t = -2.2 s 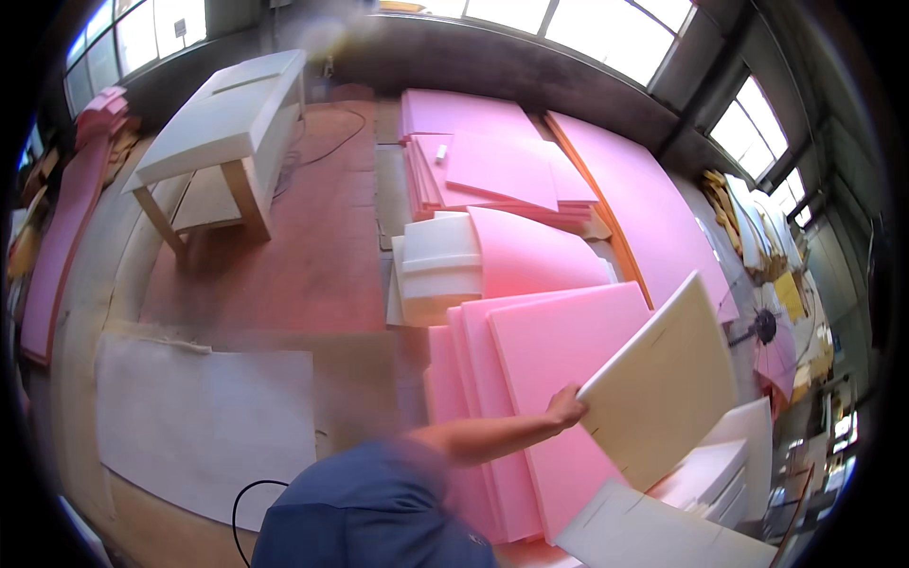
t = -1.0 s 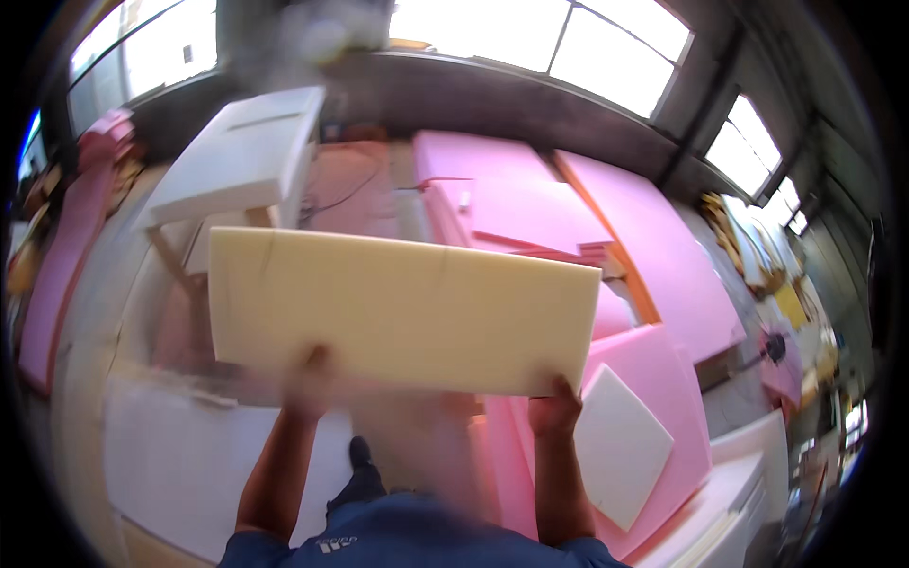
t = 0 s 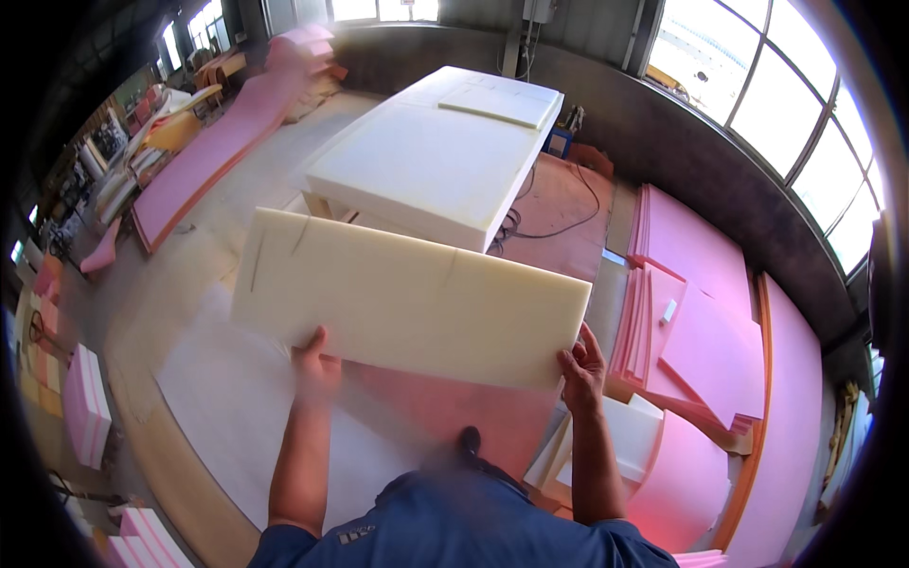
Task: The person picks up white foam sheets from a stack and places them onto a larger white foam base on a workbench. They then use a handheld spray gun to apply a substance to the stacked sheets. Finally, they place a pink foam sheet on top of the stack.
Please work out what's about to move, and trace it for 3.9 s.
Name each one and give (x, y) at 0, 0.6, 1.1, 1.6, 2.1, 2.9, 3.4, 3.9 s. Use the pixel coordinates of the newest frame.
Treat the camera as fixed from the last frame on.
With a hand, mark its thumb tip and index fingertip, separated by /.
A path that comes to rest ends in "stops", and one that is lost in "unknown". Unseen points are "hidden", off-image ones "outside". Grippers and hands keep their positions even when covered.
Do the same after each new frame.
long narrow white foam strip: (409, 301) (411, 229) (414, 182) (423, 171) (422, 190) stops
left hand: (320, 327)/(319, 308) (278, 253)/(271, 229) (331, 167)/(329, 160) (342, 143)/(343, 136) (350, 159)/(351, 155) (349, 165)/(346, 162) (348, 168)/(343, 164) (351, 165)/(352, 161)
right hand: (561, 352)/(577, 321) (533, 257)/(546, 236) (517, 229)/(523, 229) (498, 213)/(499, 218) (496, 219)/(499, 224) stops

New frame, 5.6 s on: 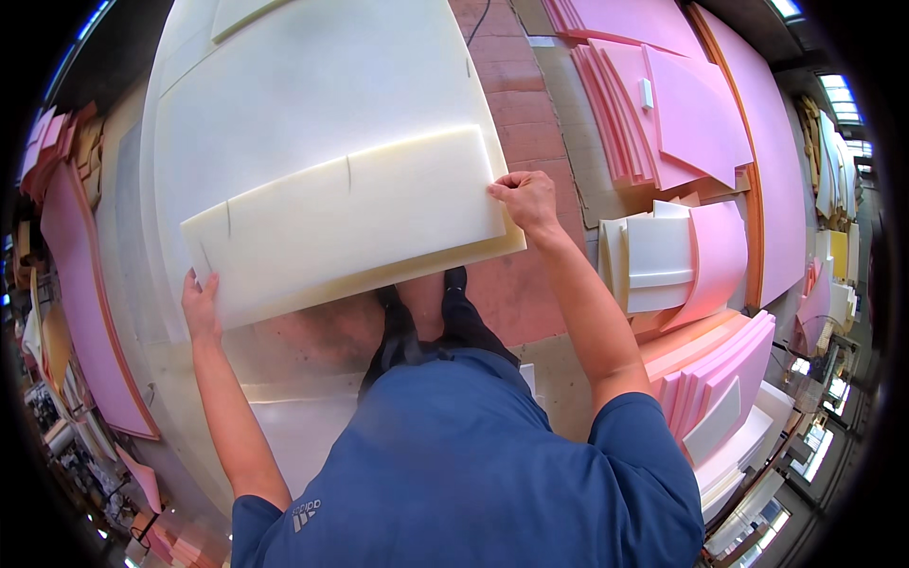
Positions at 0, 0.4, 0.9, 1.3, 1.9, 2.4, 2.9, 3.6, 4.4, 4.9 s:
long narrow white foam strip: (345, 223) (345, 221) (344, 222) (346, 223) (342, 224) (321, 229) (320, 226) (326, 227) (378, 219) (378, 219)
left hand: (213, 273)/(204, 260) (213, 274)/(205, 259) (214, 274)/(203, 261) (214, 272)/(206, 258) (227, 269)/(220, 257) (235, 263)/(232, 265) (237, 265)/(237, 271) (242, 263)/(241, 269) (245, 251)/(219, 242) (426, 210)/(400, 164)
right hand: (491, 188)/(496, 187) (490, 188)/(495, 187) (489, 187)/(495, 187) (490, 188)/(495, 188) (460, 211)/(464, 196) (373, 279)/(363, 267) (368, 271)/(367, 272) (370, 271)/(370, 272) (356, 294)/(357, 285) (483, 298)/(489, 289)

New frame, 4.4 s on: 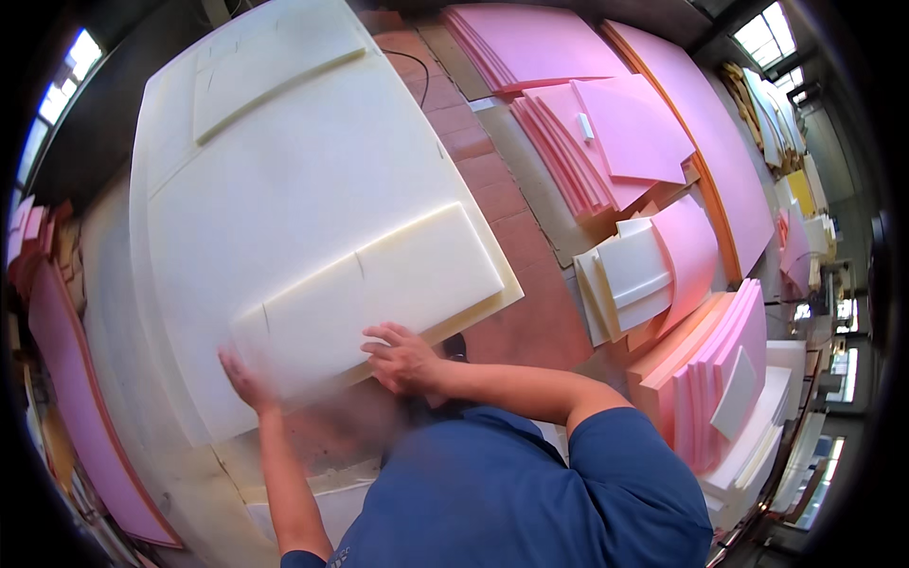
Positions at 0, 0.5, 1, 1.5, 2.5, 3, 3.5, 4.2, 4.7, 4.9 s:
wide square white foam sheet: (734, 393) (734, 393) (734, 393) (734, 393) (742, 388) (766, 275) (746, 169) (582, 26) outside outside
left hand: (259, 351)/(231, 344) (424, 286)/(394, 248) (448, 237)/(420, 218) (493, 165)/(469, 158) (714, 309)/(707, 289) (761, 298)/(759, 284) (712, 208)/(727, 204) (644, 26)/(655, 15) outside/(263, 6) outside
right hand: (380, 373)/(379, 364) (495, 349)/(499, 340) (625, 316)/(630, 314) (666, 346)/(668, 348) (719, 409)/(713, 409) (717, 318)/(711, 309) (734, 201)/(758, 182) (622, 8)/outside outside outside

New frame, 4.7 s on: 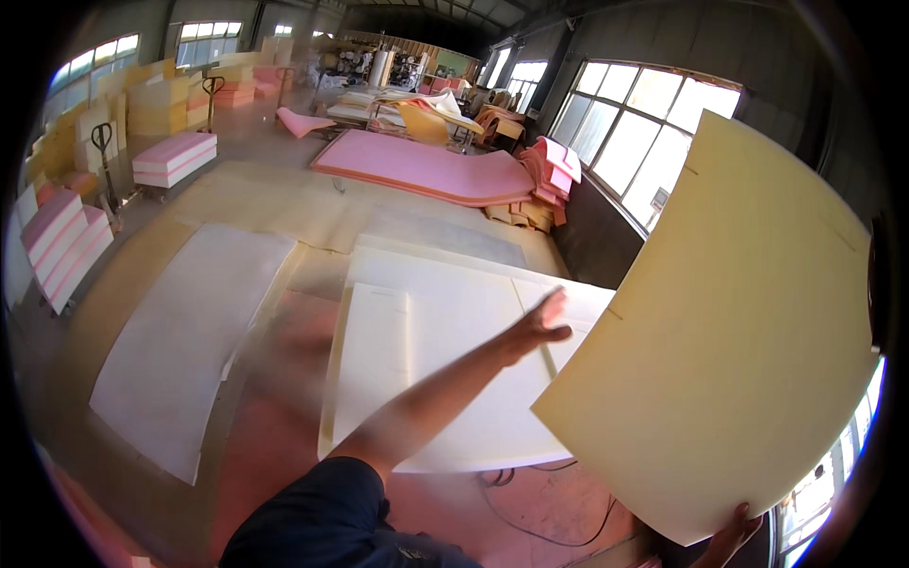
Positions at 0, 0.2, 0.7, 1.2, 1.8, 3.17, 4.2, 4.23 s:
wide square white foam sheet: (724, 334) (687, 336) (536, 337) (496, 359) (490, 361) (491, 354) stops
left hand: (570, 327)/(566, 289) (605, 334)/(604, 303) (459, 337)/(459, 325) (431, 375)/(420, 347) (426, 380)/(417, 355) (422, 388)/(413, 361) (421, 349)/(415, 347) (420, 348)/(413, 345)
right hand: (732, 498)/(757, 483) (735, 465)/(749, 450) (615, 385)/(619, 366) (579, 384)/(578, 368) (572, 389)/(571, 373) stops

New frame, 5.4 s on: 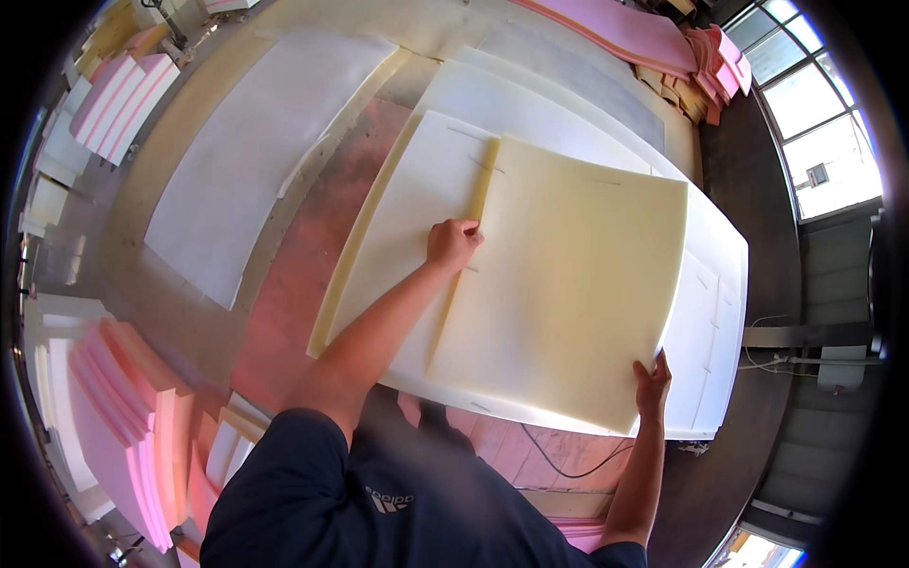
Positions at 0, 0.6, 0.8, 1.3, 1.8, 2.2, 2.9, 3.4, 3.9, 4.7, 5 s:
wide square white foam sheet: (565, 287) (565, 285) (563, 286) (564, 288) (563, 287) (567, 284) (567, 285) (563, 289) (559, 299) (553, 308) (556, 318)
left hand: (482, 237)/(475, 232) (509, 259)/(484, 209) unknown

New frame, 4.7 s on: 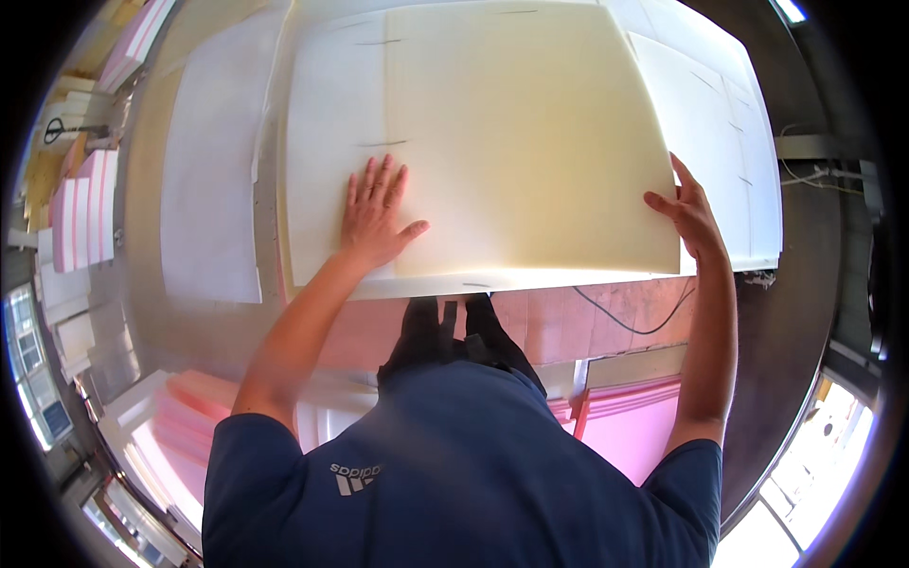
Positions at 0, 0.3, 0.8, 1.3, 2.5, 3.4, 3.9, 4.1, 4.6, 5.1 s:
wide square white foam sheet: (518, 142) (530, 153) (514, 157) (514, 152) (520, 145) (521, 131) (510, 127) (500, 127) (500, 127) (483, 135)
left hand: (427, 224)/(404, 167) (479, 273)/(478, 258) (471, 262)/(467, 266) (478, 250)/(479, 238) (522, 210)/(523, 155) (526, 216)/(527, 160) (532, 224)/(526, 168) (534, 227)/(527, 171) unknown
right hand: (651, 191)/(663, 153) (659, 185)/(671, 157) (640, 205)/(655, 178) (620, 208)/(632, 208) (616, 208)/(619, 213) (615, 213)/(621, 218) (601, 87)/(610, 95) (595, 77)/(601, 84) (606, 80)/(603, 83) (589, 42)/(600, 58)

